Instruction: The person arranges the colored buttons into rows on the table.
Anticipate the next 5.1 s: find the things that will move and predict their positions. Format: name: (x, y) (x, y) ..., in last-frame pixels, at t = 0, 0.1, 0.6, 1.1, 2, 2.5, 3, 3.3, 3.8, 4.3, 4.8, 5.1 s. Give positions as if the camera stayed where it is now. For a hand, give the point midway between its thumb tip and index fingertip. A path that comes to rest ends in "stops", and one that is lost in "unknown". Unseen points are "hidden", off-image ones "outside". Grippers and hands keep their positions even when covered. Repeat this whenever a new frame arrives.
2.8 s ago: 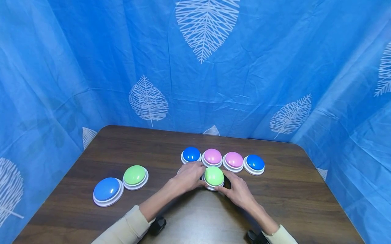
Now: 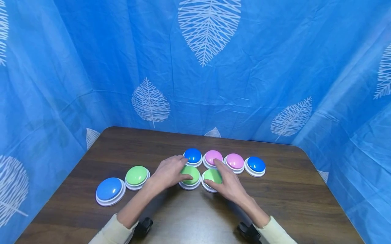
left hand: (191, 171) (188, 170) (170, 166) (153, 170) (137, 181) (133, 182) (133, 183) (133, 183) (134, 183) (134, 182) (134, 179) (135, 177)
right hand: (210, 170) (207, 170) (188, 168) (168, 171) (153, 178) (150, 181) (145, 181) (143, 181) (142, 181) (142, 180) (142, 177) (143, 174)

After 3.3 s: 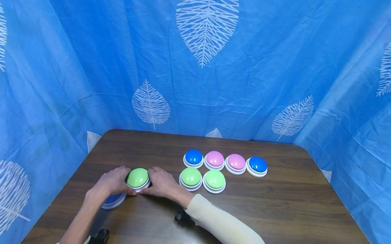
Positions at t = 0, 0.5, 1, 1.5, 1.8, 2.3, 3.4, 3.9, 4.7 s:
green button with white base: (138, 179) (138, 179) (138, 179) (138, 175) (139, 173) (145, 170) (167, 171) (176, 170) (192, 169)
left hand: (134, 185) (135, 185) (135, 184) (134, 181) (135, 179) (141, 176) (165, 175) (174, 174) (190, 172)
right hand: (144, 183) (143, 183) (143, 182) (142, 179) (144, 176) (149, 173) (172, 173) (182, 173) (199, 172)

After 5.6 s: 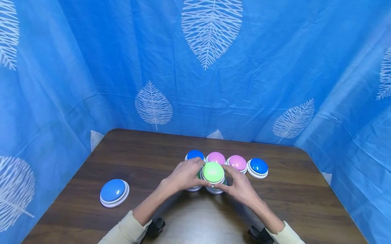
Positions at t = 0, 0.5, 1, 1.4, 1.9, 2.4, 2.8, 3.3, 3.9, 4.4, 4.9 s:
green button with white base: (213, 174) (222, 175) (229, 176) (235, 179) (240, 180) (240, 183) stops
left hand: (210, 176) (220, 178) (226, 179) (233, 181) (237, 182) (237, 184) (237, 185) (236, 188) (236, 187) (234, 185) (232, 181)
right hand: (218, 176) (228, 177) (236, 179) (241, 181) (246, 183) (245, 185) (245, 186) (245, 189) (243, 188) (243, 185) (242, 178)

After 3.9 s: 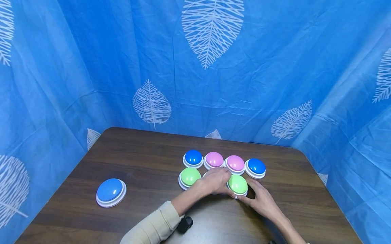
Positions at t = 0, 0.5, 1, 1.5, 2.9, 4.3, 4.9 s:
left hand: (234, 187) (233, 186) (231, 181) (224, 177) (188, 177) (152, 181) (132, 186)
right hand: (242, 189) (241, 186) (240, 179) (231, 175) (196, 173) (168, 182) (153, 188)

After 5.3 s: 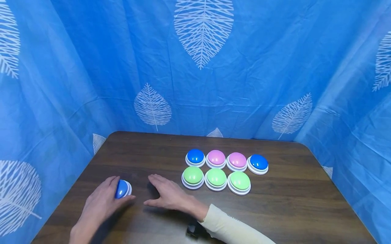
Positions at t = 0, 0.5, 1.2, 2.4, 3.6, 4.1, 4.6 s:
light blue button with white base: (119, 190) (119, 190) (119, 190) (118, 192) (123, 191) (128, 184) (137, 179)
left hand: (126, 189) (117, 193) (114, 195) (115, 198) (122, 196) (125, 190) (134, 184)
right hand: (146, 190) (136, 192) (131, 193) (123, 195) (130, 191) (134, 184) (143, 179)

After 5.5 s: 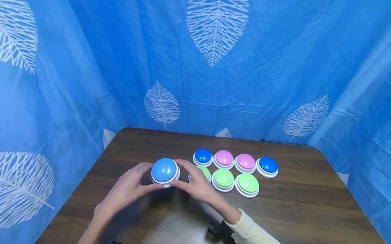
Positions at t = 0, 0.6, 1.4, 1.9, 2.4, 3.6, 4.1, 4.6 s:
light blue button with white base: (165, 171) (177, 170) (196, 167) (209, 168) (225, 170) (263, 180) (275, 185) (281, 188)
left hand: (160, 177) (172, 175) (191, 171) (205, 172) (221, 173) (259, 183) (269, 187) (274, 191)
right hand: (172, 172) (185, 171) (203, 168) (216, 169) (233, 172) (272, 183) (283, 188) (289, 192)

